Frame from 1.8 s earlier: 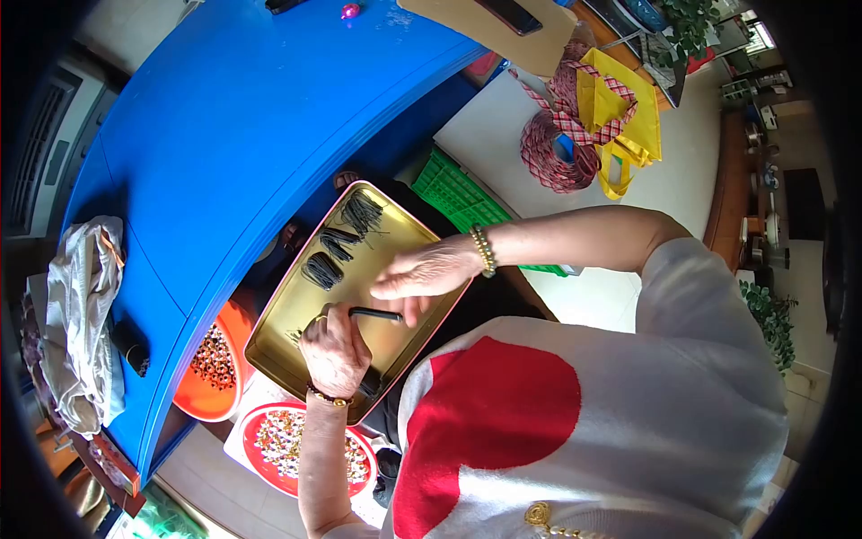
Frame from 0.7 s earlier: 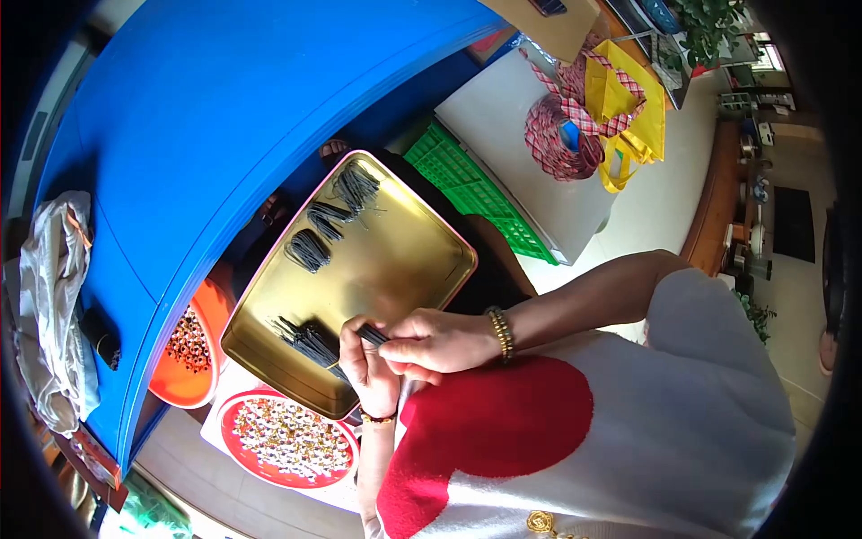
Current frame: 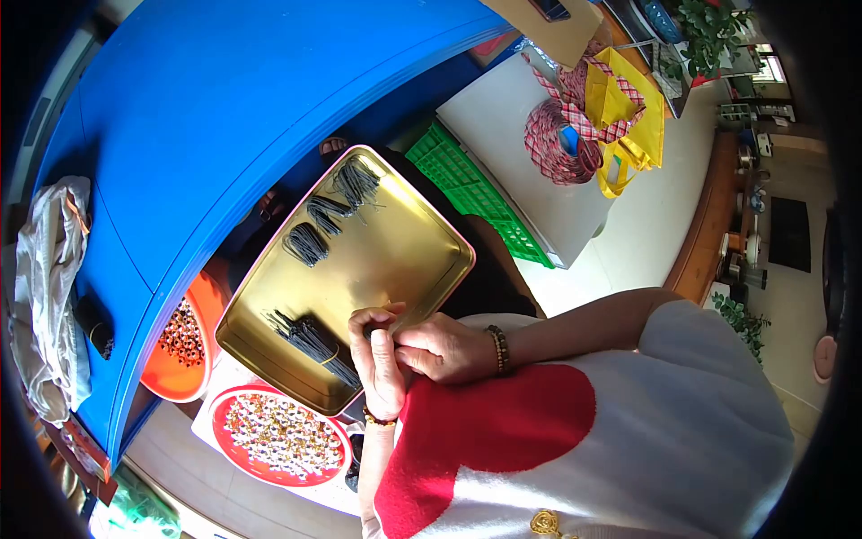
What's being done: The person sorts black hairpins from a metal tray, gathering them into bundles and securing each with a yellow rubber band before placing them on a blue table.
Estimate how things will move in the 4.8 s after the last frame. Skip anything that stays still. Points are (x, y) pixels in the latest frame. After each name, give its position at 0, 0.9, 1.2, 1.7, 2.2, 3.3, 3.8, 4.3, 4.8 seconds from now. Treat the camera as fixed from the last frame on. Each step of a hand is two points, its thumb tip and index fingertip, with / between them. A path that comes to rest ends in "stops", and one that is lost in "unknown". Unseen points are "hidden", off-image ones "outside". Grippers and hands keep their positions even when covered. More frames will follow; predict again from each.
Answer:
small bunch of black hairpins: (379, 327) (357, 319) (352, 330) (342, 348) hidden hidden (371, 355) (378, 361) (377, 363)
left hand: (380, 331)/(384, 315) (367, 313)/(377, 311) (356, 322)/(383, 315) (260, 340)/(321, 301) (267, 347)/(319, 364) (258, 329)/(307, 347) (271, 338)/(321, 347) (286, 341)/(328, 345) (285, 338)/(323, 342)
right hand: (398, 355)/(405, 355) (378, 341)/(379, 334) (381, 349)/(386, 343) (362, 364)/(371, 359) (357, 374)/(376, 348) (351, 370)/(350, 312) (367, 385)/(364, 353) (379, 382)/(376, 359) (376, 384)/(377, 364)

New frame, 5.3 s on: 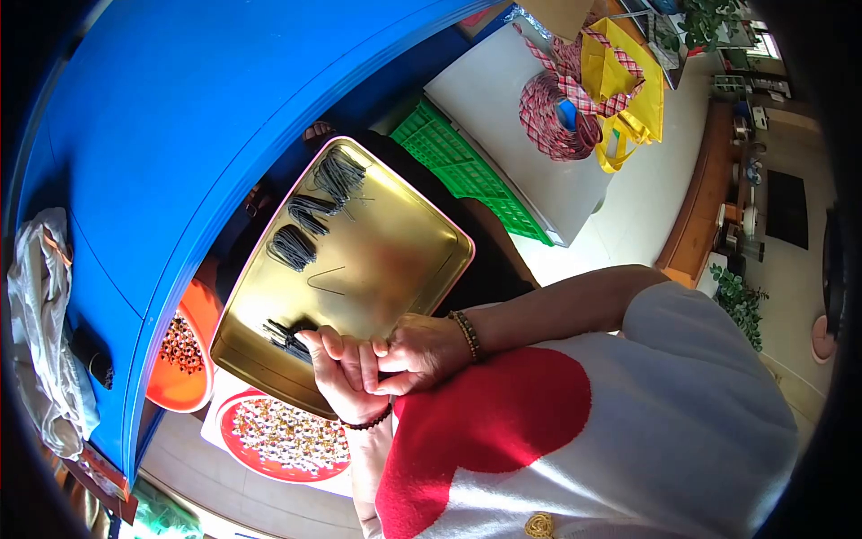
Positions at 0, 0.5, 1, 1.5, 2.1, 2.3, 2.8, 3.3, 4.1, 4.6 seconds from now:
small bunch of black hairpins: (363, 372) (347, 370) (343, 363) (286, 317) (284, 278) (280, 272) stops
single bent black hairpin: (323, 280) (323, 280) (323, 280) (319, 278) (320, 293) (322, 282) (325, 254) (332, 256) (331, 282) (344, 285)
left hand: (296, 340)/(330, 352) (284, 341)/(340, 337) (280, 343)/(327, 333) (236, 281)/(266, 286) (272, 280)/(261, 271) (265, 276)/(252, 265) (300, 320)/(278, 301) (331, 307)/(311, 289) (337, 305)/(318, 294) (331, 294)/(337, 286)
right hand: (382, 394)/(379, 379) (376, 384)/(373, 375) (366, 372)/(366, 357) (352, 293)/(350, 283) (351, 305)/(355, 304) (354, 301)/(358, 299) (355, 276)/(346, 262) (354, 291)/(355, 281) (353, 279)/(354, 269) (368, 288)/(376, 275)

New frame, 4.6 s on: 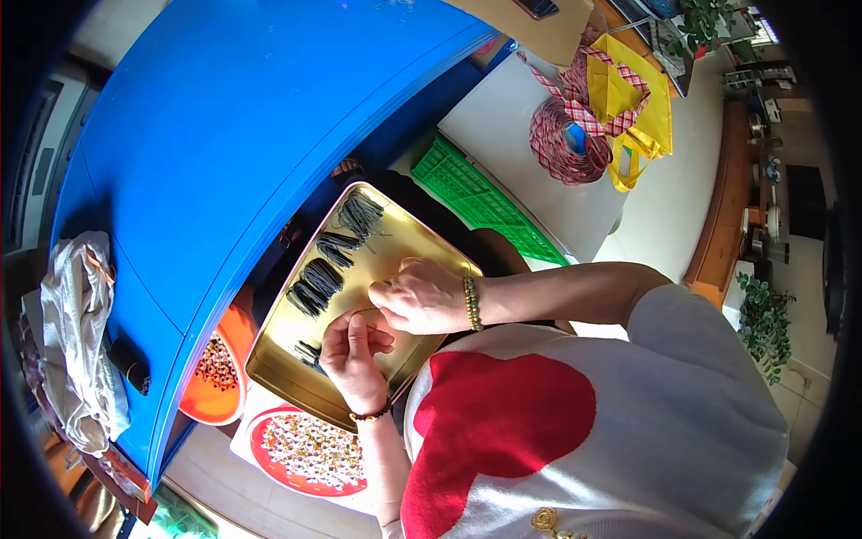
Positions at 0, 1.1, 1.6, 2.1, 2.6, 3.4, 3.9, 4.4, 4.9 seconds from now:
large banded bundle of black hairpins: (311, 354) (311, 354) (311, 354) (340, 370) (347, 375) (340, 377) (335, 373) stops
small bunch of black hairpins: hidden hidden hidden hidden hidden (314, 349) (344, 323) (358, 330) (367, 335)
left hand: (354, 318)/(360, 312) (336, 318)/(346, 309) (316, 376)/(298, 370) (347, 365)/(324, 366) (359, 382)/(344, 352) (363, 364)/(342, 366) (345, 377)/(320, 374) (407, 328)/(391, 312) (410, 332)/(387, 308)
right hand: (388, 314)/(394, 302) (373, 331)/(385, 322) (341, 266)/(358, 284) (367, 321)/(381, 325) (335, 356)/(336, 337) (313, 340)/(330, 340) (317, 306)/(343, 300) (375, 348)/(371, 342) (382, 397)/(340, 362)

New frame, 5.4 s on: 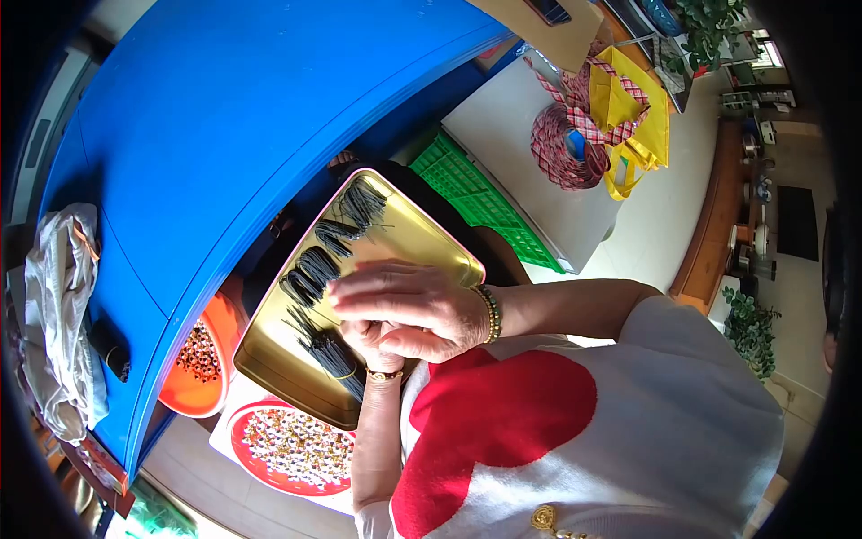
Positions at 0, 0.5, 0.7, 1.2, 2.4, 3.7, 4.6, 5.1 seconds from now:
small bunch of black hairpins: (373, 329) (378, 334) (381, 316) hidden (396, 317) (381, 294) (385, 322) (390, 333)
left hand: (393, 295)/(380, 290) (410, 307)/(399, 304) (410, 297)/(398, 297) (408, 293)/(397, 298) (355, 323)/(341, 297) (375, 311)/(396, 299) (393, 330)/(400, 335) (390, 331)/(397, 349)
right hand: (376, 347)/(341, 314) (388, 374)/(337, 287) (394, 367)/(349, 292) (373, 355)/(331, 313) (381, 333)/(384, 322) (364, 273)/(357, 297) (405, 324)/(410, 317) (397, 332)/(416, 334)

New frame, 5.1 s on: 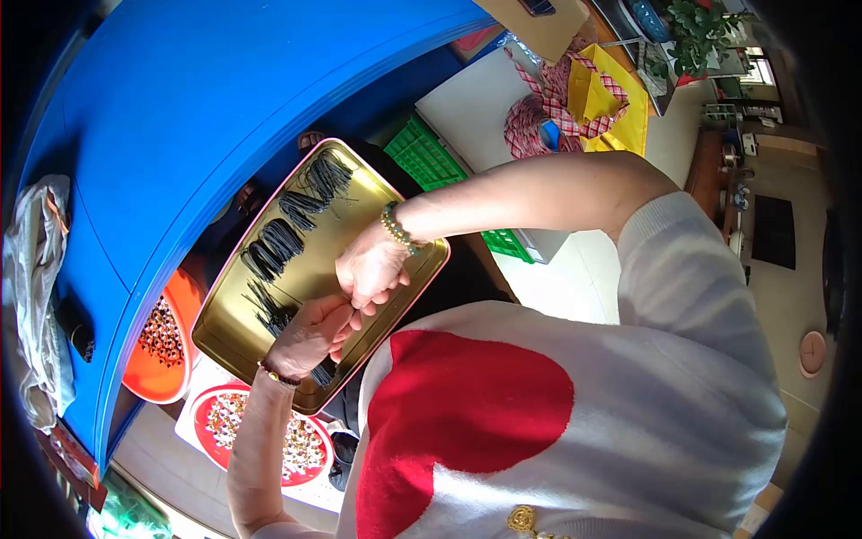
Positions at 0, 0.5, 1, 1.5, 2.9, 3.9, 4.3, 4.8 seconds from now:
small bunch of black hairpins: (350, 310) (350, 305) (307, 259) (306, 272) (330, 298) (343, 315) (354, 327) (358, 326)
left hand: (350, 307)/(357, 327) (344, 309)/(351, 322) (306, 266)/(308, 275) (299, 281)/(303, 267) (289, 319)/(310, 270) (309, 313)/(322, 297) (344, 328)/(351, 314) (336, 313)/(357, 312)
right hand: (358, 309)/(377, 313) (363, 304)/(377, 308) (333, 265)/(341, 257) (321, 281)/(353, 269) (354, 317)/(380, 339) (362, 330)/(380, 354) (372, 348)/(377, 355) (361, 343)/(339, 326)

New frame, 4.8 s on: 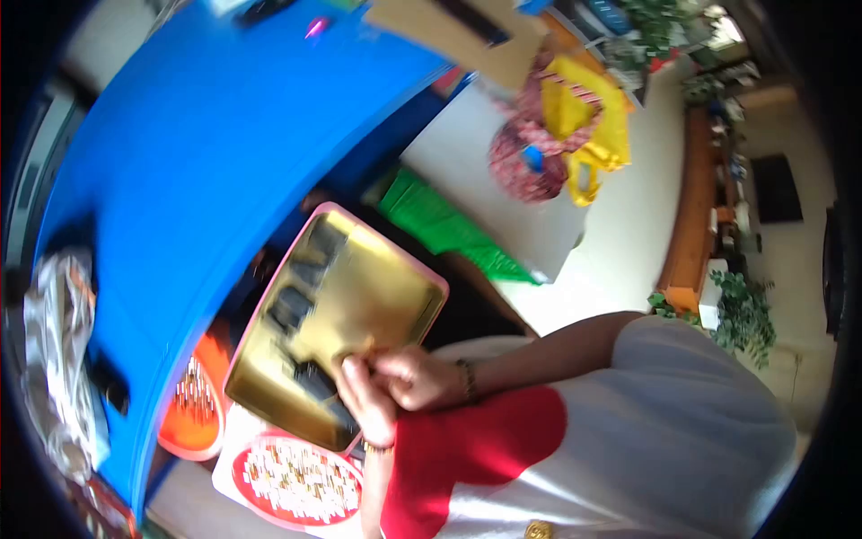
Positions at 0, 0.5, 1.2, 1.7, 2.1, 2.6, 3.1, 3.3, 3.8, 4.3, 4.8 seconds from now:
small bunch of black hairpins: (370, 368) (354, 365) (333, 360) (342, 363) (340, 368) (346, 377) (349, 386) (346, 385) (340, 379) (334, 373) (312, 373)
left hand: (349, 359)/(368, 356) (344, 347)/(352, 344) (347, 341)/(361, 335) (349, 343)/(375, 340) (346, 346)/(372, 348) (326, 378)/(351, 356) (309, 390)/(351, 376) (308, 381)/(349, 385) (308, 364)/(355, 368) (300, 356)/(332, 374) (266, 380)/(304, 356)
right hand: (375, 383)/(354, 370) (357, 377)/(335, 355) (352, 373)/(347, 364) (363, 374)/(355, 363) (366, 381)/(359, 375) (364, 390)/(358, 376) (356, 394)/(363, 374) (363, 393)/(368, 375) (354, 389)/(351, 377) (348, 380)/(346, 370) (363, 362)/(365, 361)

